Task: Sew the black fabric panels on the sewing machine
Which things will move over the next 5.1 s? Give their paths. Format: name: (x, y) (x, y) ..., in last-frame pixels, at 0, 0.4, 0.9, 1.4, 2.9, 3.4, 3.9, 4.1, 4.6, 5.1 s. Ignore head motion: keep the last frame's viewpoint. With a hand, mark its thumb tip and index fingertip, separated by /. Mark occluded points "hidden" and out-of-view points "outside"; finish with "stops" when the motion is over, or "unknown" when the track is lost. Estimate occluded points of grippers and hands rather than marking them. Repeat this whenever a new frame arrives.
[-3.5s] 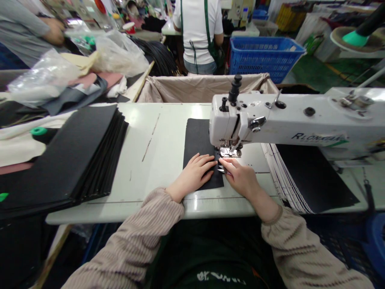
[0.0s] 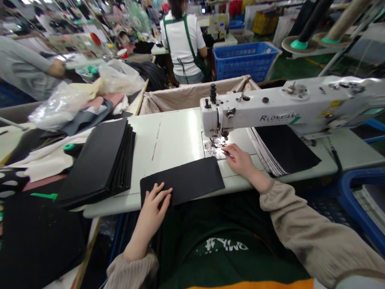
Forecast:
black fabric panel: (183, 181) (197, 179) (198, 179) (197, 179) hidden (97, 159) (92, 160) stops
black fabric panel: (284, 147) (284, 147) (284, 147) (284, 147) (284, 147) (284, 147) (284, 147) (284, 147) (287, 148) (250, 179)
small thread snips: (227, 153) (258, 181) (245, 194) (252, 186) (243, 154) (239, 144) (234, 139) (245, 150) (299, 178) (258, 167)
left hand: (169, 198)/(172, 191) (219, 197)/(220, 182) (235, 190)/(236, 190) (217, 204)/(214, 200) unknown
right hand: (226, 156)/(221, 150) (253, 181)/(249, 178) (246, 198)/(248, 200) (243, 191)/(247, 186) (232, 157)/(231, 158) (232, 142)/(228, 148) (226, 135)/(222, 143) (239, 154)/(236, 152) (297, 177)/(290, 164) (262, 232)/(240, 221)

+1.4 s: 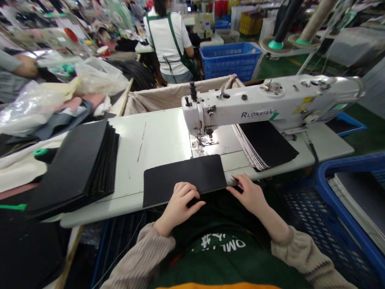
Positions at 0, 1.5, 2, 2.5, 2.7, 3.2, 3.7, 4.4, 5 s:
black fabric panel: (184, 178) hidden (74, 164) (68, 165) stops
black fabric panel: (267, 141) (267, 141) (267, 141) (267, 141) (267, 141) (269, 143) (234, 175) (183, 197) (195, 184)
small thread snips: (237, 181) (226, 151) (222, 141) (217, 136) (228, 147) (279, 171) (243, 163) (205, 155) (205, 156)
right hand: (229, 187)/(233, 182) (215, 155)/(216, 156) (215, 140)/(212, 146) (208, 132)/(206, 141) (221, 150)/(220, 149) (277, 170)/(271, 158) (243, 224)/(222, 216) (207, 157)/(200, 151) (208, 157)/(202, 148)

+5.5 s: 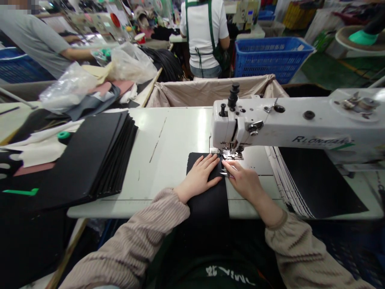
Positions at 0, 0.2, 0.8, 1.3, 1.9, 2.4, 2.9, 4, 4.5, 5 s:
black fabric panel: (208, 201) (208, 200) (207, 199) (207, 193) (207, 175) (206, 157) (204, 147) (204, 131) stops
left hand: (221, 178)/(222, 160) (221, 178)/(222, 160) (220, 178)/(221, 161) (217, 176)/(221, 166) (215, 173)/(221, 166) (214, 172)/(221, 166) (213, 171)/(221, 165) (215, 166)/(219, 155) (216, 166)/(219, 154) (214, 163)/(218, 152)

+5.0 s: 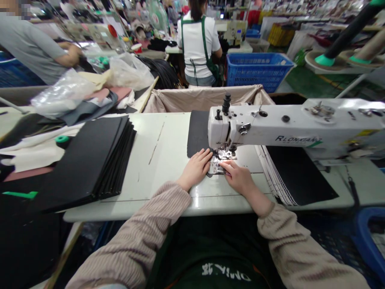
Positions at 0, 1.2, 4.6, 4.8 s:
black fabric panel: (200, 133) (181, 192) hidden (81, 159)
black fabric panel: (298, 171) (298, 171) hidden (196, 218)
small thread snips: (224, 170) (254, 205) hidden (231, 198)
left hand: (210, 163)/(213, 153) (216, 219)/(223, 207) unknown
right hand: (227, 173)/(220, 163) (248, 205)/(245, 204) unknown

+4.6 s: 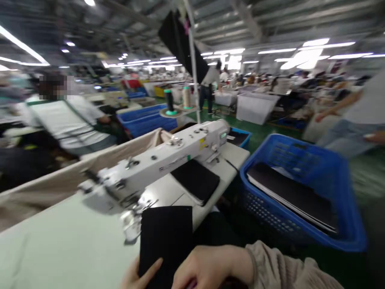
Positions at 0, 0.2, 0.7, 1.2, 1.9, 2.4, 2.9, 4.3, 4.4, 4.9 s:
black fabric panel: hidden outside outside (132, 279) (132, 279) (129, 279) (122, 273) (102, 230) (100, 229) (94, 219)
small thread snips: hidden (158, 249) (145, 232) (146, 230) stops

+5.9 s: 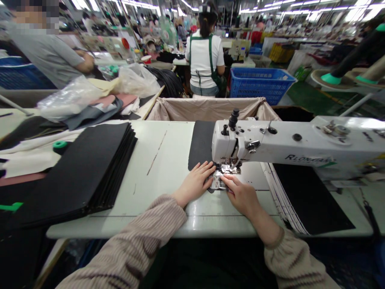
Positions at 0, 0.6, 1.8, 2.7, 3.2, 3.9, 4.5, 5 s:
black fabric panel: (202, 145) (203, 145) (200, 222) (204, 227) (204, 230) outside (62, 174) (39, 188)
black fabric panel: (309, 194) (309, 194) (309, 194) (309, 194) (309, 194) (309, 194) (309, 194) (312, 208)
small thread snips: (226, 188) (226, 187) (270, 221) (268, 243) (251, 236) (246, 227) (281, 256) (318, 288)
left hand: (213, 179)/(217, 169) (213, 179)/(217, 168) (195, 230)/(196, 220) (249, 238)/(251, 238) (248, 242)/(243, 243) (20, 227)/(48, 209) (107, 202)/(113, 186) (144, 202)/(146, 181)
right hand: (230, 189)/(221, 177) (229, 189)/(221, 177) (263, 221)/(257, 211) (268, 249)/(269, 252) (254, 241)/(256, 246) (244, 234)/(236, 219) unknown

